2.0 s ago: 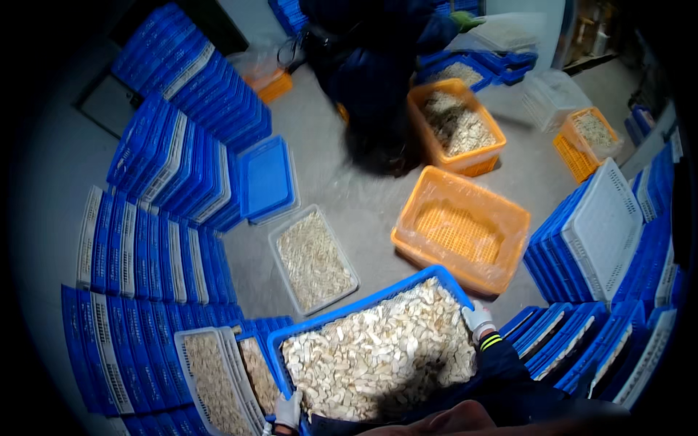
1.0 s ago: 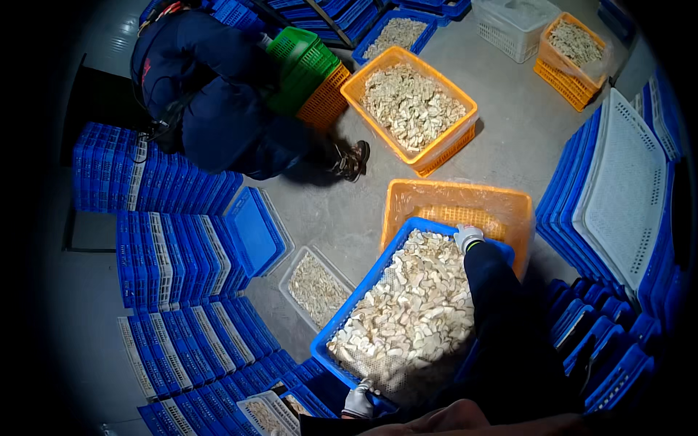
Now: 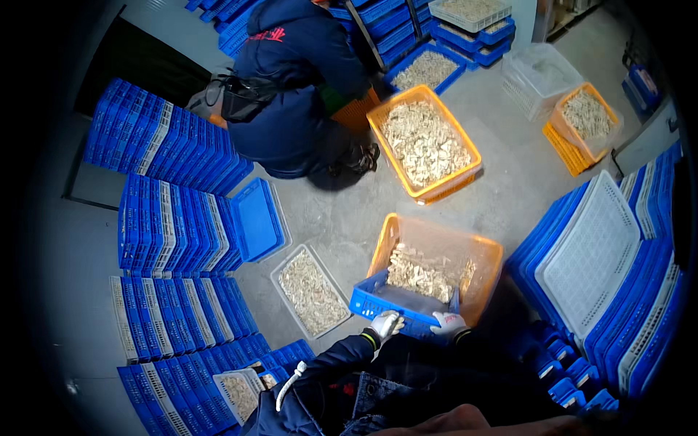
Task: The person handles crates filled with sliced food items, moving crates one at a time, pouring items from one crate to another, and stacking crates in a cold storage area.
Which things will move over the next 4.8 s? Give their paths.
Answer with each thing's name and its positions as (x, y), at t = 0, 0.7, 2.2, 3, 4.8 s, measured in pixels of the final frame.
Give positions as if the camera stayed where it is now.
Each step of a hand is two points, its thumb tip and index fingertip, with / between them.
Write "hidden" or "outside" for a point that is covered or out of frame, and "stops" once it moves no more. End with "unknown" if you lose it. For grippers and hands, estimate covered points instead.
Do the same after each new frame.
blue perforated plastic tray: (406, 305) (395, 310) (415, 306) (415, 308) (378, 305)
translucent white mesh liner sheet: (412, 299) (406, 298) (436, 293) (438, 290) (446, 308)
left hand: (396, 314)/(399, 315) (372, 297)/(375, 295) (414, 294)/(430, 286) (394, 270)/(395, 258) (400, 277)/(408, 278)
right hand: (431, 329)/(436, 315) (451, 281)/(457, 271) (462, 305)/(461, 302) (481, 305)/(483, 304) (491, 310)/(485, 302)

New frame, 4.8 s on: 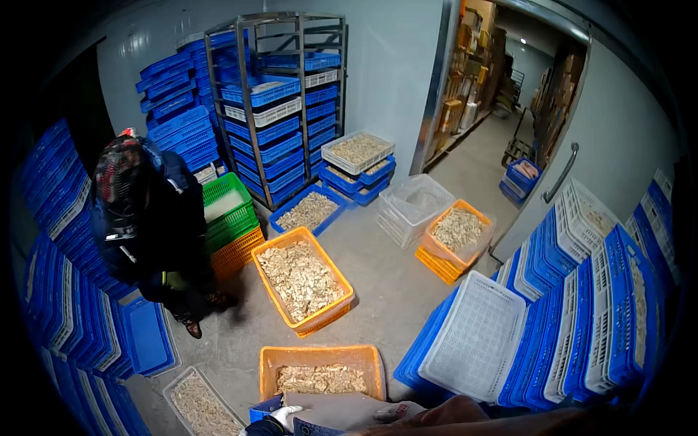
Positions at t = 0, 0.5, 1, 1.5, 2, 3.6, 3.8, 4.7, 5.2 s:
translucent white mesh liner sheet: (338, 414) (328, 404) (307, 419) (291, 426) (300, 412) (305, 406) (315, 405) (325, 404) (358, 365)
left hand: (288, 393)/(297, 394) (300, 425)/(306, 420) (298, 421)/(304, 415) (308, 423)/(309, 410) (292, 418)/(294, 406) (270, 432)/(272, 419) (275, 433)/(279, 421) outside (295, 407)/(298, 397)
right hand: (381, 408)/(374, 404) (393, 425)/(387, 422) (369, 426)/(358, 419) (305, 407)/(307, 403) (363, 393)/(373, 388) (386, 421)/(376, 421) (389, 423)/(380, 422) (385, 428)/(375, 427) (394, 396)/(384, 392)

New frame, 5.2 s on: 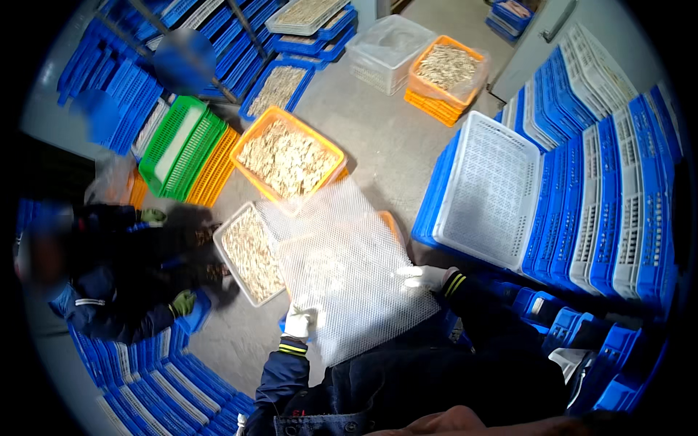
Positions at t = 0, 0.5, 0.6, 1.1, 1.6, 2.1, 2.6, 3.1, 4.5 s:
blue perforated plastic tray: (290, 324) (290, 324) (290, 324) (342, 301) (316, 315) (307, 326) (310, 328) (315, 340) (319, 369)
translucent white mesh liner sheet: (347, 270) (477, 187) (500, 196) (486, 190) stops
left hand: (313, 315)/(313, 303) (440, 232)/(433, 207) (442, 248)/(439, 226) (349, 307)/(341, 294) (327, 330)/(320, 318) (324, 336)/(320, 324) (307, 351)/(302, 344) (326, 356)/(324, 350) (312, 387)/(309, 384)
right hand: (408, 278)/(398, 273) (496, 238)/(499, 236) (518, 247)/(520, 247) (505, 232)/(519, 227) (358, 299)/(354, 288) (343, 303)/(350, 292) (352, 308)/(354, 304) (355, 340)/(355, 334) (331, 400)/(328, 393)

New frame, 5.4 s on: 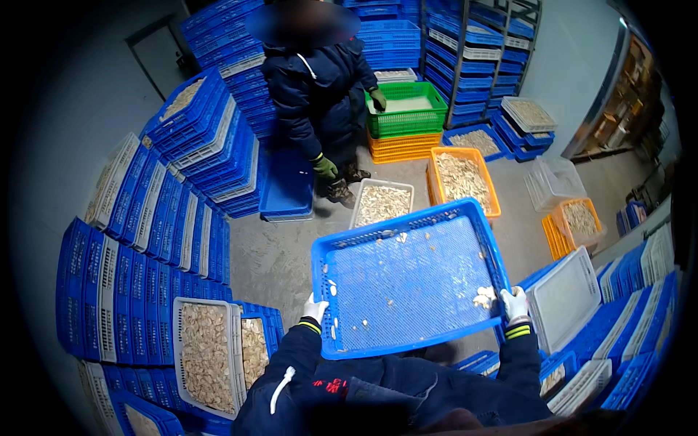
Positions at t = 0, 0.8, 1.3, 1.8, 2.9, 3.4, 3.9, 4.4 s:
blue perforated plastic tray: (409, 281) (395, 297) (396, 298) (402, 296) stops
left hand: (331, 303)/(330, 293) (311, 307)/(308, 295) (316, 300)/(314, 292) (317, 298)/(315, 290) stops
right hand: (507, 294)/(511, 296) (486, 313)/(493, 317) (487, 320)/(494, 323) (486, 323)/(493, 325) (488, 323)/(495, 326) (489, 326)/(497, 328) (488, 327)/(499, 326) (485, 328)/(489, 329)

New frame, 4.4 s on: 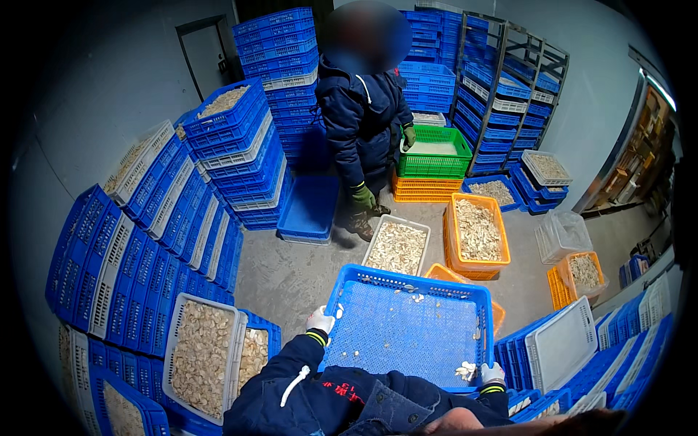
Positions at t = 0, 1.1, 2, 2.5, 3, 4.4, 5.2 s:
blue perforated plastic tray: (408, 327) (402, 328) (400, 333) (366, 353) (337, 353) (347, 340) (354, 337)
left hand: (327, 318)/(324, 310) (325, 318)/(323, 309) (321, 326)/(319, 317) (290, 355)/(286, 350) (280, 358)/(275, 352) (298, 356)/(287, 349) (297, 347)/(293, 341)
right hand: (481, 365)/(484, 366) (481, 365)/(484, 367) (476, 368)/(484, 368) (436, 356)/(444, 353) (400, 358)/(405, 358) (400, 342)/(405, 341) (403, 338)/(408, 336)

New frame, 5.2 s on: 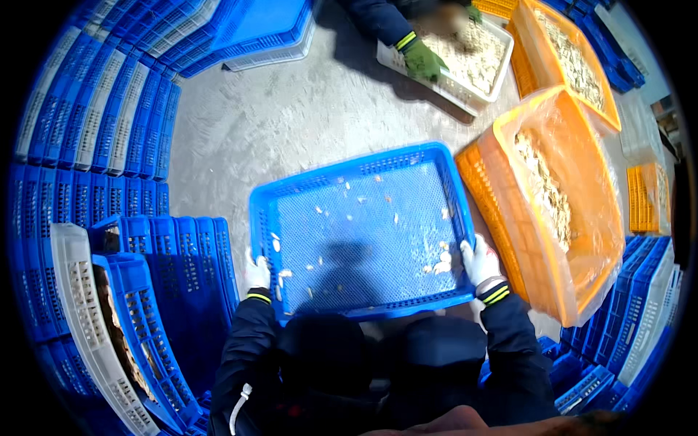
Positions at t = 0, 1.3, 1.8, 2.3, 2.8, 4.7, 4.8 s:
blue perforated plastic tray: (360, 235) (372, 249) (373, 244) (359, 235) (360, 240) (366, 233) (369, 236)
left hand: (257, 258)/(249, 246) (283, 259)/(271, 249) (284, 269)/(268, 256) (284, 270)/(267, 257) (280, 270)/(266, 255) (281, 265)/(267, 262) (284, 267)/(271, 265)
right hand: (462, 242)/(470, 236) (460, 225)/(470, 220) (429, 184)/(432, 183) (421, 177)/(429, 180) (417, 186)/(431, 183) (457, 237)/(464, 235) (458, 239)/(465, 237)

